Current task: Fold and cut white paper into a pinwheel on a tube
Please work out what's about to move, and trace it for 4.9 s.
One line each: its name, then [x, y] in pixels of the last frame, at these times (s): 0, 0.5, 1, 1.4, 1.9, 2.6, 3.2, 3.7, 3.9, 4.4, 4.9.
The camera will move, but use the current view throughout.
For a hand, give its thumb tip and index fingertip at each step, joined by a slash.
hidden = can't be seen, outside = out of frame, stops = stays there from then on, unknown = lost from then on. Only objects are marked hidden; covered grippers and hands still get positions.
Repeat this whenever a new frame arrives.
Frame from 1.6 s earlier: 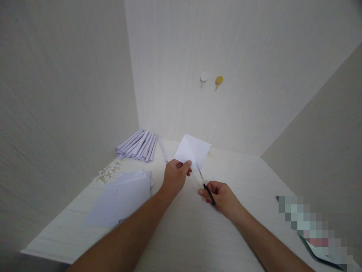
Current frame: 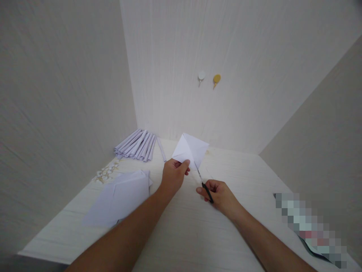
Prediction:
left hand: [190, 160]/[189, 167] [190, 160]/[189, 167] [190, 161]/[189, 167] [190, 160]/[189, 167] [190, 160]/[189, 167] [193, 163]/[192, 171] [193, 163]/[192, 171] [193, 163]/[192, 172] stops

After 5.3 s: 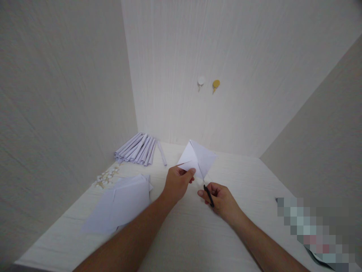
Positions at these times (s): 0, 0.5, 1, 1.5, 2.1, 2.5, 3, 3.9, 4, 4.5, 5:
white paper square with diagonal slits: [196, 159] [196, 159] [197, 159] [197, 159] [197, 160] [188, 155] [191, 157] stops
black-handled scissors: [204, 185] [205, 185] [205, 185] [205, 185] [204, 185] [209, 184] [217, 177] [212, 182] [211, 182] [209, 186] [208, 189]
left hand: [195, 169]/[194, 179] [195, 169]/[194, 179] [196, 169]/[195, 177] [196, 170]/[195, 179] [195, 169]/[194, 178] [188, 165]/[187, 174] stops
right hand: [196, 192]/[208, 198] [195, 192]/[209, 198] [196, 191]/[208, 199] [196, 191]/[208, 198] [196, 192]/[208, 198] [202, 188]/[216, 195] [208, 179]/[216, 186] [210, 185]/[219, 190] [210, 186]/[218, 190] [210, 190]/[211, 189] [210, 192]/[210, 191]

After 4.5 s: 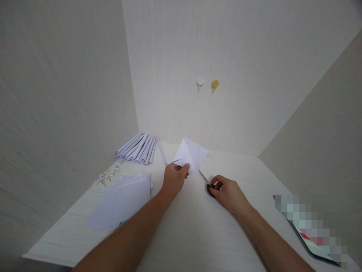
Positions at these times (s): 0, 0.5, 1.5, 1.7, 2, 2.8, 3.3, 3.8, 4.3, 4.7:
white paper square with diagonal slits: [191, 155] [190, 155] [205, 180] [204, 177] [205, 183] [196, 171] stops
black-handled scissors: [208, 183] [207, 185] [212, 194] stops
left hand: [189, 164]/[188, 173] [190, 164]/[188, 173] [204, 177]/[203, 174] [204, 179]/[199, 177] [202, 182]/[201, 180] [197, 172]/[196, 171] stops
right hand: [209, 188]/[211, 187] [209, 189]/[209, 189] [209, 186]/[210, 189] [209, 180]/[211, 184] [210, 183]/[212, 186] [206, 189]/[204, 184] [206, 185]/[207, 184] stops

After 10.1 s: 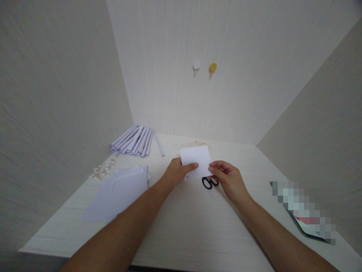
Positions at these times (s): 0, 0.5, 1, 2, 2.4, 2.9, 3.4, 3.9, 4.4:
right hand: [208, 168]/[210, 166] [207, 173]/[206, 169] [205, 176]/[203, 174] [205, 171]/[206, 169] stops

